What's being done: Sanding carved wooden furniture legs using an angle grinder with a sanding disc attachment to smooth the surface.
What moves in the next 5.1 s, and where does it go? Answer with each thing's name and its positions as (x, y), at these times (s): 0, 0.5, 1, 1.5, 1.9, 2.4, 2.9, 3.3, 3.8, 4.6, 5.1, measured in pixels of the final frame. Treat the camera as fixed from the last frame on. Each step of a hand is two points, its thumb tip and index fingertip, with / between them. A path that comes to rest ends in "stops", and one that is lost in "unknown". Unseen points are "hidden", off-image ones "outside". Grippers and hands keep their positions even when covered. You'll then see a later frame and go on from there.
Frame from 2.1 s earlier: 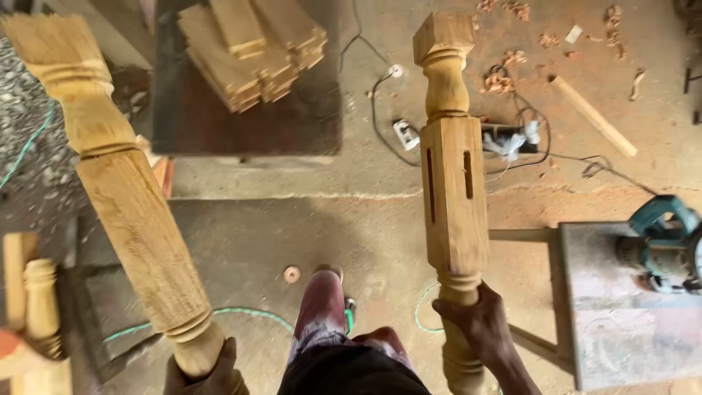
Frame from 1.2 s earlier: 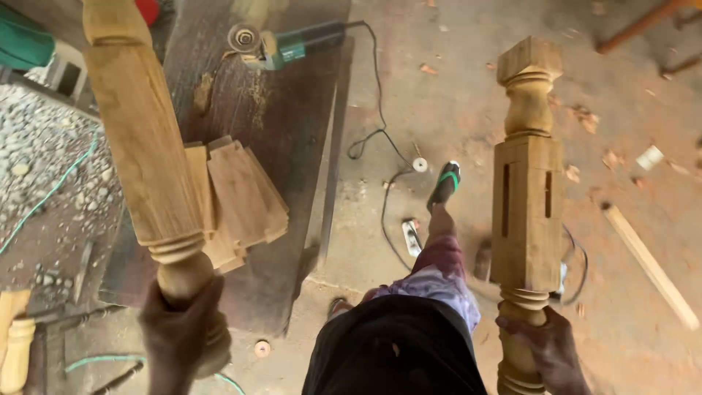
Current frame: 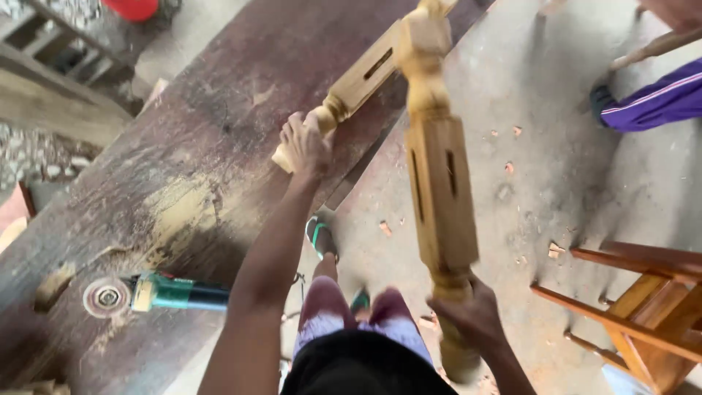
carved wooden furniture leg: (365, 77) (345, 49) stops
carved wooden furniture leg: (443, 197) (213, 234) outside (218, 293) (231, 248) (227, 256) stops
green angle grinder: (167, 293) (167, 293) (155, 348) (261, 229) (306, 226) (253, 250) (247, 261) (233, 265) (213, 284) (190, 313) (215, 272)
left hand: (336, 140)/(321, 126) (237, 269)/(197, 281) outside (208, 330)/(169, 323) (210, 279)/(188, 255) (273, 257)/(286, 228) (259, 257)/(286, 232) (248, 262)/(266, 239) (234, 280)/(244, 260) (222, 304)/(231, 287) (248, 267)/(253, 252)
right hand: (432, 303)/(442, 282) (317, 305)/(312, 273) (200, 349)/(198, 298) (283, 256)/(286, 216) (320, 240)/(320, 207) (283, 264)/(282, 246) (269, 276)/(270, 258) (264, 270)/(258, 255) (251, 288)/(242, 273) (233, 313)/(216, 294) (257, 279)/(249, 257)

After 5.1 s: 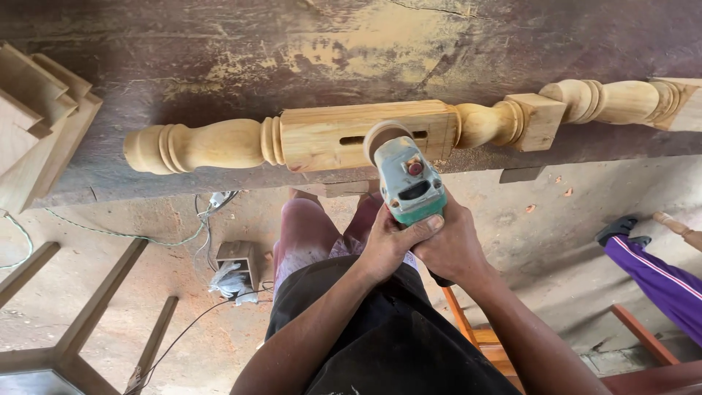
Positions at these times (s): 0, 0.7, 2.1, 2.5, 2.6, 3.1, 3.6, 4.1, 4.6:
green angle grinder: (411, 195) (453, 184) (412, 177) (453, 179) (458, 182) (429, 201) (376, 208) (331, 209) (374, 195)
left hand: (434, 220)/(431, 195) (472, 210)/(467, 181) (436, 202)/(433, 181) (474, 207)/(469, 186) (479, 208)/(472, 183) (449, 229)/(445, 201) (395, 238)/(393, 208) (351, 242)/(355, 217) (399, 225)/(399, 199)
right hand: (408, 228)/(416, 193) (439, 213)/(437, 193) (407, 212)/(416, 177) (440, 213)/(441, 189) (445, 214)/(443, 193) (416, 233)/(417, 209) (368, 242)/(373, 210) (337, 251)/(331, 212) (379, 236)/(378, 201)

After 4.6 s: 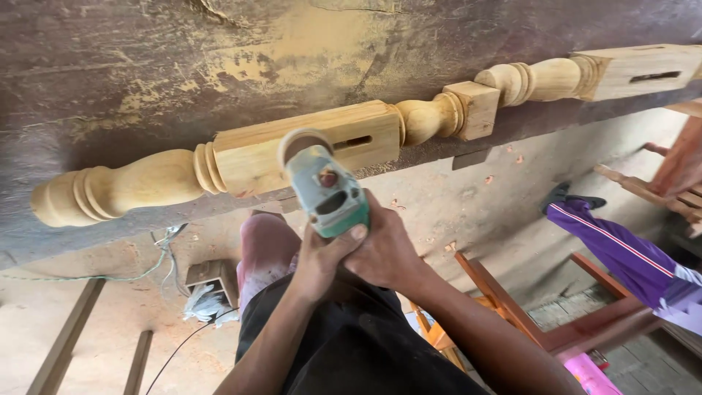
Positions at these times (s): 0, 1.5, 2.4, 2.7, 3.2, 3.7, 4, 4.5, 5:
green angle grinder: (332, 202) (464, 195) (467, 173) (471, 170) (465, 181) (452, 191) (465, 191) (466, 177) (481, 170)
left hand: (361, 230)/(358, 202) (427, 216)/(390, 183) (489, 196)/(464, 184) (492, 194)/(466, 184) (487, 205)/(461, 194) (475, 214)/(452, 205) (486, 215)/(462, 204) (490, 203)/(463, 194) (503, 194)/(475, 185)
right hand: (343, 242)/(337, 207) (443, 222)/(447, 207) (450, 201)/(454, 183) (452, 200)/(452, 183) (447, 214)/(444, 204) (441, 220)/(442, 202) (448, 222)/(443, 209) (451, 207)/(448, 193) (465, 203)/(461, 188)

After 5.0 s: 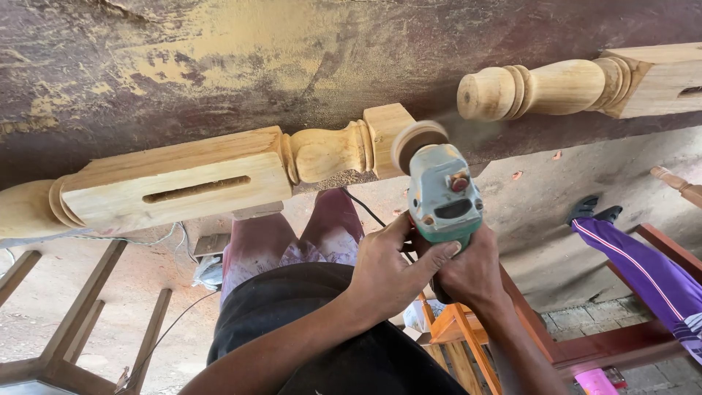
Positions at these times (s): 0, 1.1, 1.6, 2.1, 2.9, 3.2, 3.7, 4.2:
carved wooden furniture leg: (178, 180) (186, 162) (225, 161) stops
green angle grinder: (444, 208) (382, 207) (280, 219) (229, 239) (230, 232) (265, 224) (312, 205) (345, 204)
left hand: (453, 250)/(433, 227) (266, 217)/(235, 182) (265, 269)/(278, 216) (216, 280)/(223, 230) (229, 272)/(236, 226) (272, 261)/(274, 219) (318, 243)/(320, 200) (340, 250)/(339, 203)
right hand: (425, 243)/(425, 223) (353, 245)/(366, 219) (289, 250)/(292, 224) (247, 266)/(247, 241) (243, 269)/(246, 230) (271, 262)/(276, 227) (310, 243)/(325, 209) (331, 244)/(336, 223)

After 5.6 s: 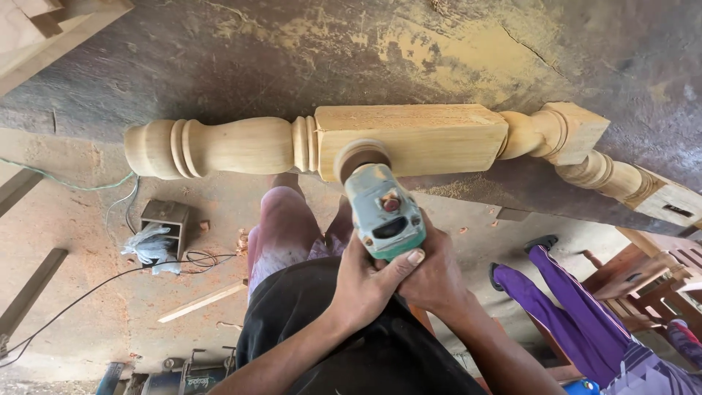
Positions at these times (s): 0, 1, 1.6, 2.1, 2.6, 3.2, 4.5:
green angle grinder: (385, 223) (494, 202) (487, 189) (390, 192) (402, 191) (477, 186) (441, 202)
left hand: (416, 253)/(400, 220) (531, 235)/(496, 201) (523, 222)/(486, 180) (421, 225)/(397, 189) (440, 224)/(420, 198) (516, 218)/(481, 188) (466, 242)/(442, 206)
right hand: (377, 255)/(391, 215) (465, 234)/(469, 220) (452, 223)/(457, 204) (379, 232)/(395, 196) (397, 231)/(413, 191) (457, 223)/(471, 195) (427, 236)/(443, 199)

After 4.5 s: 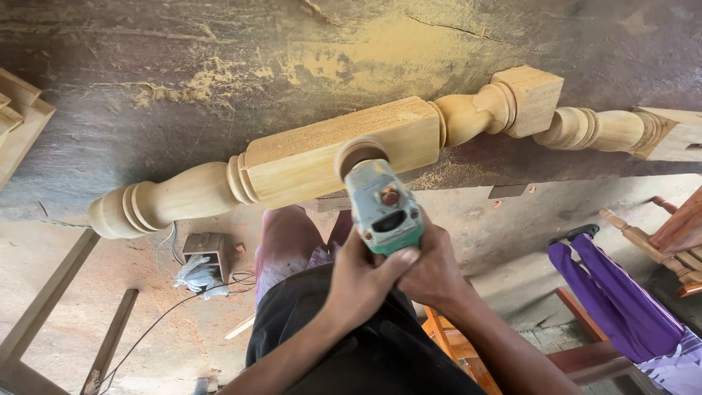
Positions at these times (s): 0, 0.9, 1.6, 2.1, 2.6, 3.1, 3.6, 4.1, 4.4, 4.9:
carved wooden furniture leg: (338, 151) (338, 151) (338, 151) (338, 151) (284, 168) (283, 162) (283, 168) (311, 126) (347, 141) (342, 145)
green angle grinder: (384, 217) (521, 194) (517, 194) (542, 192) (511, 187) (525, 179) (553, 178) (594, 195) (537, 196) (455, 196)
left hand: (407, 257)/(389, 220) (483, 250)/(448, 205) (527, 235)/(501, 205) (553, 233)/(521, 196) (370, 129)/(336, 119) (366, 128)/(342, 122) (366, 132)/(339, 120) (349, 149)/(325, 115) (375, 177)/(362, 143) (477, 237)/(455, 194)
right hand: (374, 254)/(387, 213) (491, 224)/(498, 206) (489, 229)/(492, 210) (509, 221)/(515, 203) (489, 217)/(491, 200) (498, 208)/(498, 191) (523, 208)/(531, 186) (552, 222)/(556, 201) (504, 227)/(509, 204) (433, 228)/(442, 203)

